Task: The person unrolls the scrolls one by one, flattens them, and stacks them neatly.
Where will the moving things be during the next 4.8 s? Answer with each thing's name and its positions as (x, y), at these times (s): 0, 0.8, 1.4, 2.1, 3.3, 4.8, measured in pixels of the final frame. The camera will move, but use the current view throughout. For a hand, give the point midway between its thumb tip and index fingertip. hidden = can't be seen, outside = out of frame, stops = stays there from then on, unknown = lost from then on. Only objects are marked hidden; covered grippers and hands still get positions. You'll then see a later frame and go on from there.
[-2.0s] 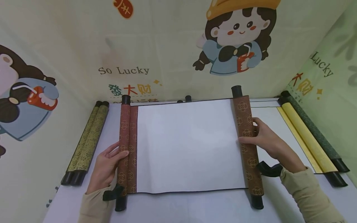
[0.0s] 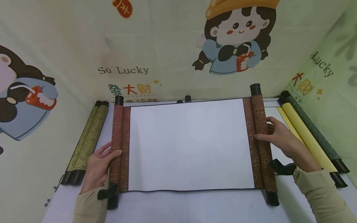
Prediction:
red-brown patterned scroll: (190, 146) (189, 146) (193, 144) (213, 141) (249, 144) (265, 145)
left hand: (114, 147) (113, 146) (116, 145) (137, 142) (174, 142) (195, 138)
right hand: (260, 127) (261, 127) (266, 125) (289, 120) (326, 121) unknown

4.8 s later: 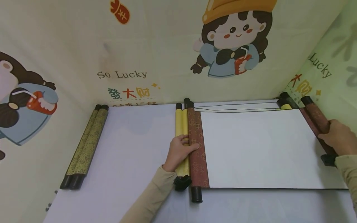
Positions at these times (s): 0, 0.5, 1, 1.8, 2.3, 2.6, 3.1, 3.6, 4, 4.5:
left hand: (194, 141) (195, 141) (193, 142) (194, 140) (187, 139) (180, 139) (169, 140) (155, 143) (144, 144) (133, 144)

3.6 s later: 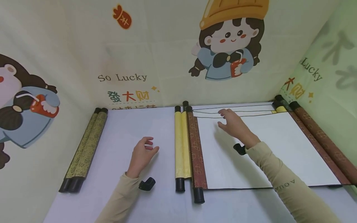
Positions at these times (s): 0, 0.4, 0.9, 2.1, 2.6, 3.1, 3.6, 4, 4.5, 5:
left hand: (155, 144) (143, 145) (133, 144) (100, 141) (88, 141) (82, 140) (79, 139) (79, 140) (82, 142) (85, 145)
right hand: (220, 118) (202, 119) (183, 122) (139, 130) (120, 137) (109, 146) (98, 152) (92, 156) (86, 157) (87, 157)

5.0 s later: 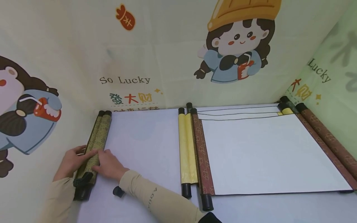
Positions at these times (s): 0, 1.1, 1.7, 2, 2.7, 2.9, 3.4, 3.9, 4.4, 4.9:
olive-green patterned scroll: (93, 153) (102, 154) (110, 152) (114, 150) (118, 145) (122, 144) (133, 145) (145, 147) (161, 147) (173, 148)
left hand: (87, 149) (94, 151) (99, 147) (103, 145) (108, 139) (112, 139) (123, 137) (136, 138) (150, 138) (162, 139)
right hand: (90, 161) (98, 156) (105, 150) (109, 147) (114, 141) (118, 140) (130, 139) (143, 140) (158, 139) (171, 141)

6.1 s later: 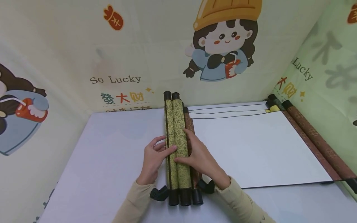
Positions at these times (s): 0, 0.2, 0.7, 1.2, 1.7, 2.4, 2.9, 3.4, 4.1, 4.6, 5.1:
left hand: (170, 141) (171, 141) (172, 142) (170, 142) (165, 141) (162, 140) (159, 142) (156, 141) (155, 140) (152, 141) (147, 141)
right hand: (178, 144) (180, 144) (181, 144) (185, 143) (191, 141) (190, 140) (194, 141) (195, 139) (199, 138) (204, 136) (203, 134)

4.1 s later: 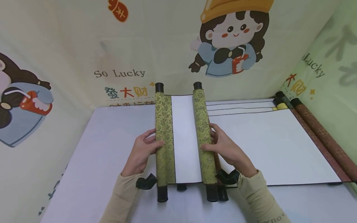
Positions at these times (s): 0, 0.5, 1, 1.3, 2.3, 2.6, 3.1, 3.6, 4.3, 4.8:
left hand: (159, 136) (155, 138) (151, 137) (148, 137) (143, 139) (141, 139) (137, 140) (134, 142) (131, 143) (130, 145)
right hand: (204, 135) (209, 133) (208, 131) (208, 130) (214, 131) (217, 131) (224, 129) (228, 126) (232, 128) (239, 126)

